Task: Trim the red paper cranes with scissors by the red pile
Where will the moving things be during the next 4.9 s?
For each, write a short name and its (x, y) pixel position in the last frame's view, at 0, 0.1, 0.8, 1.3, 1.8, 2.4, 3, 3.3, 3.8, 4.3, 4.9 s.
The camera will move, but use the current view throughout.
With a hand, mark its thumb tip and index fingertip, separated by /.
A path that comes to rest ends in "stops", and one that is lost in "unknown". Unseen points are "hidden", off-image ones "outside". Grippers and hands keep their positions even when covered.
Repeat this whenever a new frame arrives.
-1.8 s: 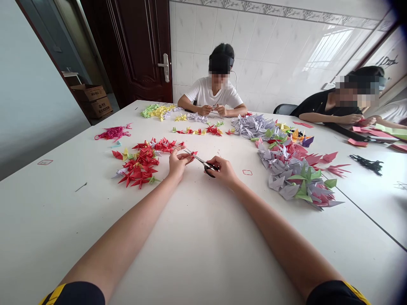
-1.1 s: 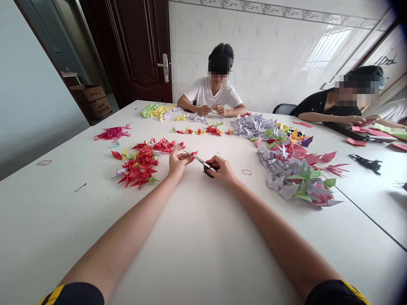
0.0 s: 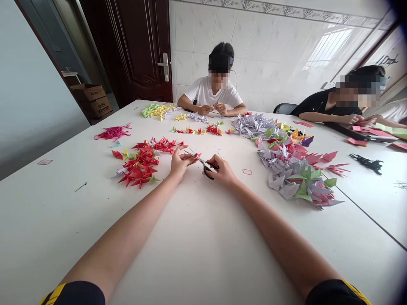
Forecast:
red paper crane: (193, 158) (193, 158) (193, 158) (193, 158) (193, 158) (193, 158) (194, 158) (187, 154) (186, 153) stops
left hand: (198, 157)/(188, 146) (197, 157)/(188, 146) (197, 157)/(188, 146) (197, 157)/(188, 146) (197, 157)/(188, 146) (195, 158)/(187, 146) (194, 158)/(188, 147) (188, 154)/(183, 148) stops

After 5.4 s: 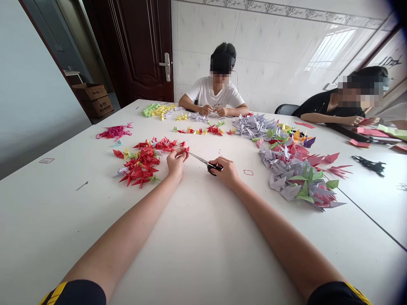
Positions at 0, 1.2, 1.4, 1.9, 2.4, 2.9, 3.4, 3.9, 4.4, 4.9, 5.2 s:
black-handled scissors: (207, 164) (206, 162) (209, 158) (213, 153) (208, 160) (207, 163) (212, 165) (214, 157) stops
left hand: (188, 153)/(185, 150) (187, 152)/(186, 149) (187, 152)/(185, 149) (187, 154)/(185, 151) (184, 157)/(183, 151) (185, 157)/(182, 149) (176, 147)/(176, 149) (181, 150)/(180, 150) (196, 160)/(202, 157) (162, 150)/(167, 149) (152, 159)/(159, 153)
right hand: (212, 169)/(209, 166) (213, 167)/(208, 164) (215, 165)/(211, 161) (216, 163)/(216, 155) (214, 167)/(215, 163) (212, 170)/(213, 167) (214, 166)/(217, 165) (215, 163)/(221, 162) stops

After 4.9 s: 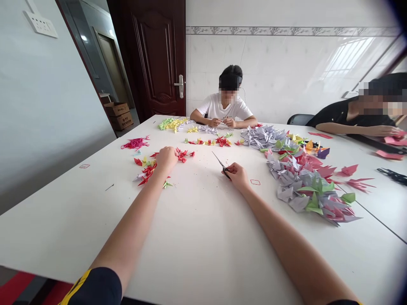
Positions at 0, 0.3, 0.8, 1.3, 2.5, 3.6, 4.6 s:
left hand: (175, 158)/(179, 158) (166, 166)/(172, 161) (168, 162)/(174, 160) (174, 153)/(176, 152) (207, 169)/(207, 168) (188, 156)/(183, 152) (203, 170)/(205, 168)

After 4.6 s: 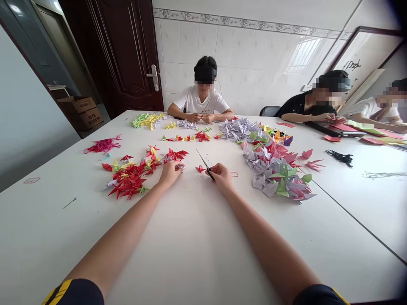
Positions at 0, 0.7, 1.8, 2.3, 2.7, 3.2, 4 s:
black-handled scissors: (207, 166) (203, 173) stops
left hand: (182, 170)/(185, 167) (184, 164)/(183, 162) (184, 163)/(183, 161) (182, 160)/(183, 161) (185, 164)/(183, 159) (184, 166)/(182, 162) (183, 163)/(182, 160)
right hand: (205, 171)/(211, 171) (208, 178)/(210, 177) stops

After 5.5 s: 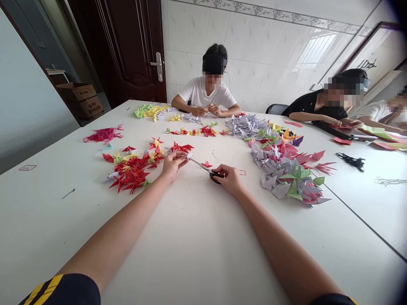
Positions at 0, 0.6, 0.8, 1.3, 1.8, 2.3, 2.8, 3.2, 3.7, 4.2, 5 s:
left hand: (187, 157)/(185, 154) (187, 157)/(184, 154) (187, 157)/(184, 154) (187, 155)/(184, 154) (189, 157)/(186, 154) (191, 160)/(187, 152) stops
right hand: (213, 177)/(213, 174) (211, 177)/(211, 176) (211, 177)/(212, 175) (211, 177)/(212, 174) (209, 177)/(212, 175) (207, 177)/(210, 175) (206, 179)/(209, 176) stops

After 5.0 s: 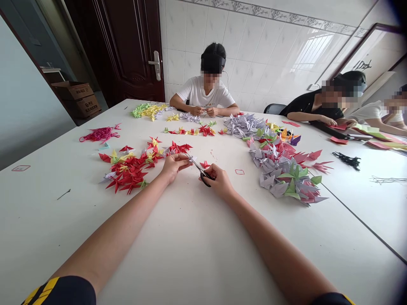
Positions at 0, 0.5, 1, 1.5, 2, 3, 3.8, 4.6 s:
lavender paper crane: (191, 159) (191, 160) (191, 160) (185, 155) stops
left hand: (191, 160)/(188, 158) (193, 162)/(188, 160) (193, 162)/(189, 160) (185, 155)/(181, 154) stops
right hand: (202, 178)/(207, 176) (202, 179)/(208, 176) (201, 179)/(207, 176) (203, 178)/(208, 175) (205, 178)/(208, 175) (206, 178)/(208, 175) (208, 176)/(208, 175) (211, 174)/(208, 172)

